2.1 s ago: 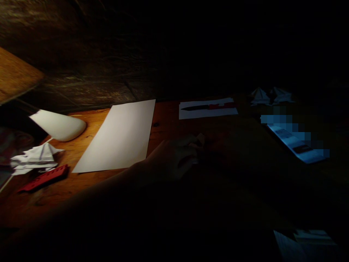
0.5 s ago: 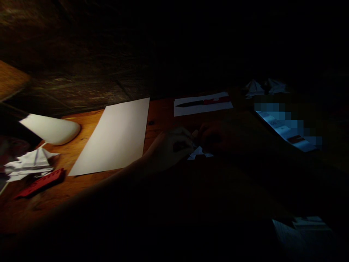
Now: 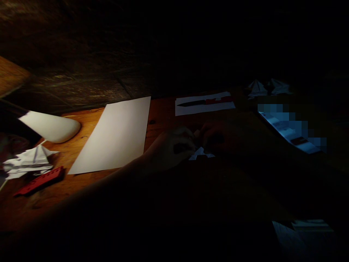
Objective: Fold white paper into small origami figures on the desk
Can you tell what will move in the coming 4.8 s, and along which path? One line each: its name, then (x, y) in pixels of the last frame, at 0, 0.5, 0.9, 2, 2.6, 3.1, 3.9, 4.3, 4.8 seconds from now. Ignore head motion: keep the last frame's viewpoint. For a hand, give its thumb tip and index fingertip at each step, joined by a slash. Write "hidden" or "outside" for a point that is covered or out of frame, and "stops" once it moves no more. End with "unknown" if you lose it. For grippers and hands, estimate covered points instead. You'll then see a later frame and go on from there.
left hand: (193, 152)/(195, 153) (187, 151)/(195, 157) (192, 157)/(196, 150) (182, 154)/(198, 159) (179, 153)/(194, 158) (177, 154)/(194, 158) (183, 154)/(201, 160) (180, 156)/(198, 162) (194, 166)/(200, 153)
right hand: (204, 148)/(203, 151) (204, 149)/(201, 152) (204, 151)/(200, 152) (203, 159)/(199, 154) (201, 150)/(204, 151) (203, 145)/(205, 144) stops

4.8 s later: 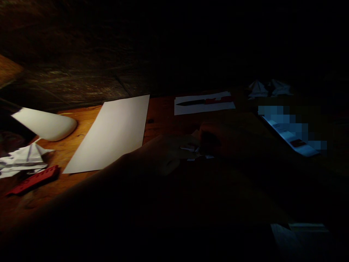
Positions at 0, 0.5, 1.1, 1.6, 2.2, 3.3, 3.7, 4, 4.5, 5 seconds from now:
left hand: (193, 167)/(199, 154) (192, 168)/(199, 155) (191, 166)/(198, 153) (182, 154)/(197, 160) (175, 156)/(203, 154) (190, 151)/(198, 155) (193, 153)/(197, 155) (195, 152)/(196, 153) (192, 152)/(195, 148) (191, 153)/(192, 149)
right hand: (203, 148)/(204, 144) (203, 150)/(203, 145) (203, 150)/(198, 144) (204, 152)/(200, 144) (201, 146)/(202, 144) (199, 141)/(193, 133) (196, 144)/(191, 131) unknown

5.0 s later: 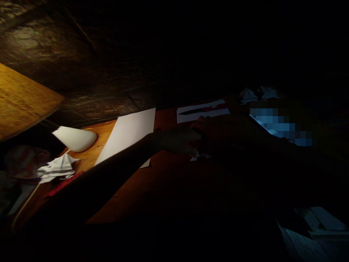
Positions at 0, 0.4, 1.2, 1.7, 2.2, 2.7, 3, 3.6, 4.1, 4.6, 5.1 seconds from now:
small white origami figure: (198, 154) (200, 153) (198, 153) (200, 153) (199, 153) (199, 155) (200, 155) (200, 153) (198, 147) (202, 146) (202, 148)
left hand: (194, 154)/(195, 150) (195, 154)/(200, 154) (194, 154)/(199, 151) (195, 154)/(200, 155) (195, 154)/(202, 156) (194, 152)/(198, 158) (194, 152)/(198, 158) (190, 153)/(196, 159) (193, 164)/(201, 156) (194, 166)/(199, 157) (194, 169)/(206, 157)

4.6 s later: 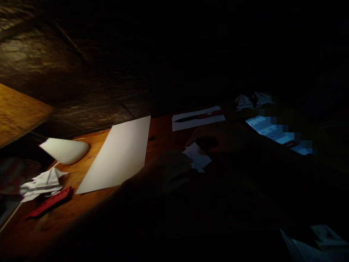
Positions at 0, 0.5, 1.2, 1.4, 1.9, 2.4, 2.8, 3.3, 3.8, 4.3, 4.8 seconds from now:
left hand: (190, 179)/(194, 169) (189, 182)/(202, 169) (187, 183)/(202, 171) (188, 182)/(203, 170) (188, 182)/(203, 170) (188, 183)/(201, 167) (189, 183)/(202, 169) (188, 185)/(200, 170) (191, 189)/(200, 175) (192, 186)/(198, 177) (191, 189)/(197, 174)
right hand: (205, 153)/(187, 146) (206, 157)/(200, 157) (207, 159)/(203, 159) (206, 161)/(203, 160) (202, 158)/(204, 158) (200, 156)/(201, 155) (197, 156)/(199, 154) (194, 156)/(204, 146) (206, 158)/(209, 157) (207, 164)/(205, 167) (209, 166)/(204, 166)

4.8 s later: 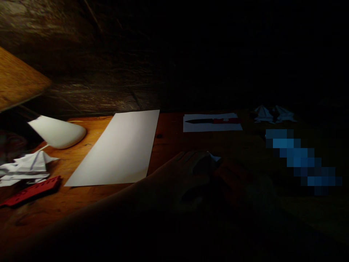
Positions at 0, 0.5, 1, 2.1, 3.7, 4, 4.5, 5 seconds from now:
left hand: (200, 200)/(208, 185) (200, 201)/(205, 184) (199, 202)/(206, 184) (199, 201)/(204, 186) (198, 201)/(209, 175) (200, 202)/(209, 176) (196, 199)/(210, 176) (195, 199)/(216, 175)
right hand: (221, 177)/(215, 177) (221, 178)/(212, 178) (221, 179)/(214, 181) (222, 178)/(214, 179) (222, 182)/(218, 184) (225, 180)/(218, 182) (224, 194)/(210, 184) (224, 200)/(209, 191)

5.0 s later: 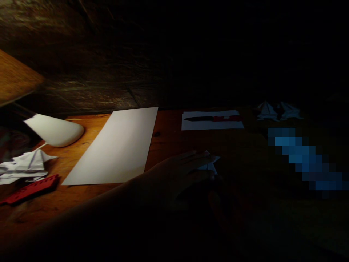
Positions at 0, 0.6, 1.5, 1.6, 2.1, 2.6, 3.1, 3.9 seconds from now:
small white origami figure: (208, 163) (210, 161) (199, 174) (201, 177) (198, 181) (206, 183) (201, 183) (202, 171)
left hand: (193, 199)/(214, 176) (197, 201)/(205, 174) (197, 200)/(205, 174) (197, 202)/(206, 175) (198, 197)/(206, 173) (198, 189)/(198, 172) (191, 180)/(198, 173) (190, 179)/(201, 171)
right hand: (222, 202)/(207, 192) (220, 183)/(213, 172) (211, 170)/(209, 164) (209, 164)/(207, 162) (210, 179)/(203, 167) (216, 168)/(204, 168) (207, 197)/(208, 170) (219, 177)/(209, 168)

